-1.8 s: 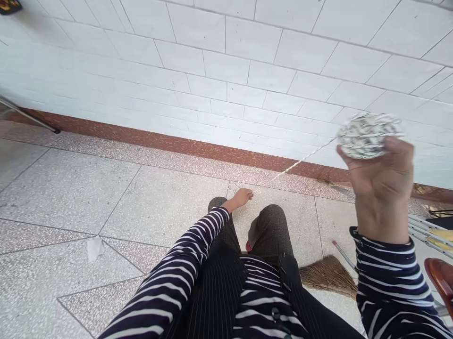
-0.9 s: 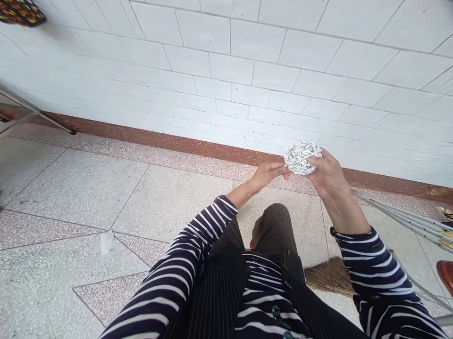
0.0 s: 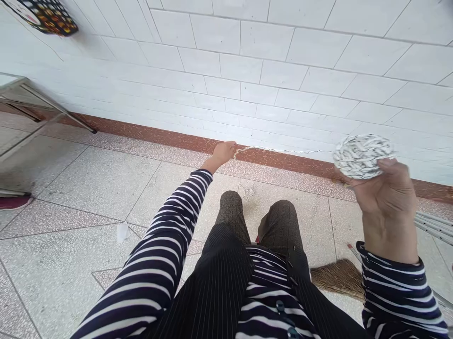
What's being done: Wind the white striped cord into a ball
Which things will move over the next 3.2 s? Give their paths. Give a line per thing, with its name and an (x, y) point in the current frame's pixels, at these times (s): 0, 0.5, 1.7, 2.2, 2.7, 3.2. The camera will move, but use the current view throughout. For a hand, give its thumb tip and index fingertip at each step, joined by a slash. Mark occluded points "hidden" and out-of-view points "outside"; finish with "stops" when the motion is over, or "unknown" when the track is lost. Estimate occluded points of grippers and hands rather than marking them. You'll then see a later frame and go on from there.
ball of white striped cord: (363, 155) (300, 162) (287, 190) (281, 196) (272, 202) (272, 216)
left hand: (235, 152)/(237, 150) (289, 179)/(289, 183) (287, 195)/(288, 190) (262, 208)/(262, 216) (264, 212)/(260, 216) (269, 199)/(270, 202)
right hand: (370, 161)/(377, 143) (304, 163)/(305, 151) (287, 194)/(290, 175) (278, 199)/(283, 181) (269, 205)/(271, 193) (281, 222)/(273, 200)

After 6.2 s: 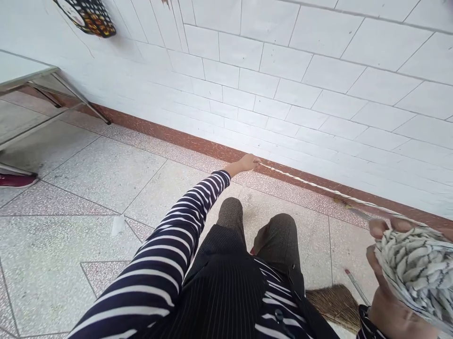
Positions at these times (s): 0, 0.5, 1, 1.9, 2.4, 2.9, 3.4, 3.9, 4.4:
ball of white striped cord: (419, 273) (352, 221) (306, 203) (317, 208) (286, 210) (275, 224) (275, 230) (289, 229) (317, 241)
left hand: (256, 165)/(260, 169) (265, 181)/(269, 180) (279, 200)/(282, 204) (282, 217)/(279, 225) (279, 221)/(275, 225) (274, 207)/(277, 211) (272, 213)/(277, 217) (265, 217)/(267, 221) (266, 203)/(270, 204)

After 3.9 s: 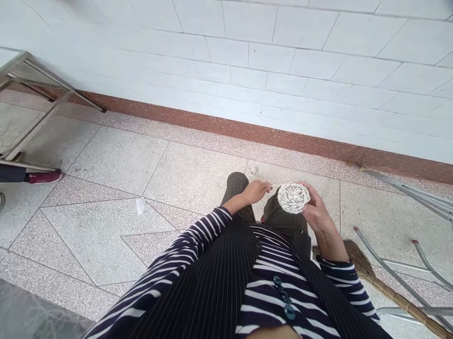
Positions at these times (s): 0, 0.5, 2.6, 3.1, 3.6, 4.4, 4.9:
ball of white striped cord: (293, 198) (322, 207) (392, 230) (377, 222) (355, 204) (347, 191) (350, 201)
left hand: (268, 187)/(271, 191) (268, 174)/(274, 175) (310, 87)/(316, 86) (274, 144)/(280, 149) (280, 173)/(286, 167) (273, 174)/(275, 177) (269, 159)/(273, 163)
right hand: (298, 206)/(297, 185) (329, 211)/(319, 188) unknown

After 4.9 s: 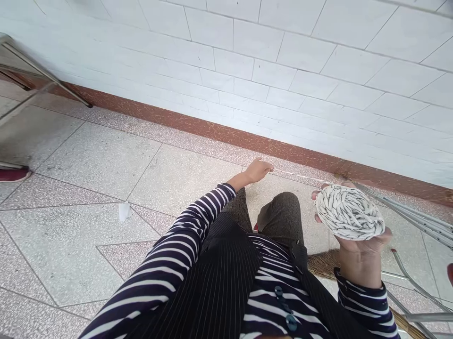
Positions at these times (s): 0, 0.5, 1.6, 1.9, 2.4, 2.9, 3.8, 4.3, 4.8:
ball of white striped cord: (350, 213) (362, 224) (309, 214) (322, 218) (307, 207) (305, 188) (282, 193) (280, 201) (287, 201)
left hand: (270, 168)/(273, 173) (264, 166)/(268, 172) (265, 169)/(265, 175) (281, 187)/(283, 191) (272, 181)/(274, 182) (275, 191)/(274, 198) (275, 188)/(275, 188) (276, 185)/(275, 187) (270, 173)/(272, 176)
right hand: (374, 225)/(350, 180) (388, 235)/(361, 185) (325, 224)/(311, 198) (344, 232)/(330, 200) (328, 222)/(319, 191) (314, 198)/(320, 177) (280, 192)/(279, 183) (279, 201)/(277, 190) (291, 210)/(289, 187)

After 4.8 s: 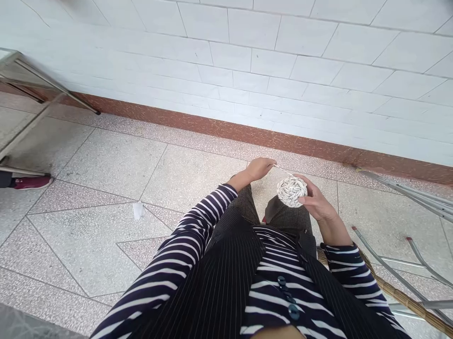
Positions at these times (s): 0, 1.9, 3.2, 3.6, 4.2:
ball of white striped cord: (292, 191) hidden outside outside outside
left hand: (273, 165)/(276, 167) (259, 189)/(263, 190) (257, 198)/(257, 203) (261, 167)/(265, 167) (266, 142)/(271, 138)

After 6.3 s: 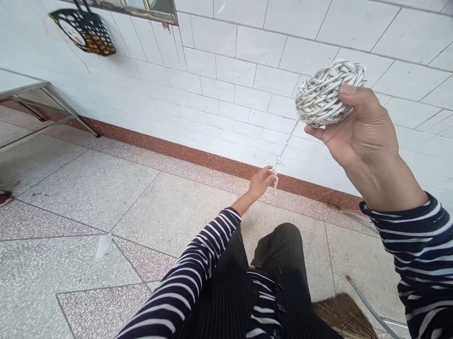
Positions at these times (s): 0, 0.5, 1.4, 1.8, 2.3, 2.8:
ball of white striped cord: (329, 94) (336, 101) (363, 126) (392, 128) (331, 147) (319, 152)
right hand: (338, 92)/(339, 91) (345, 101)/(345, 100) (371, 125)/(373, 121) (403, 127)/(406, 121) (336, 149)/(338, 143) (321, 153)/(326, 149)

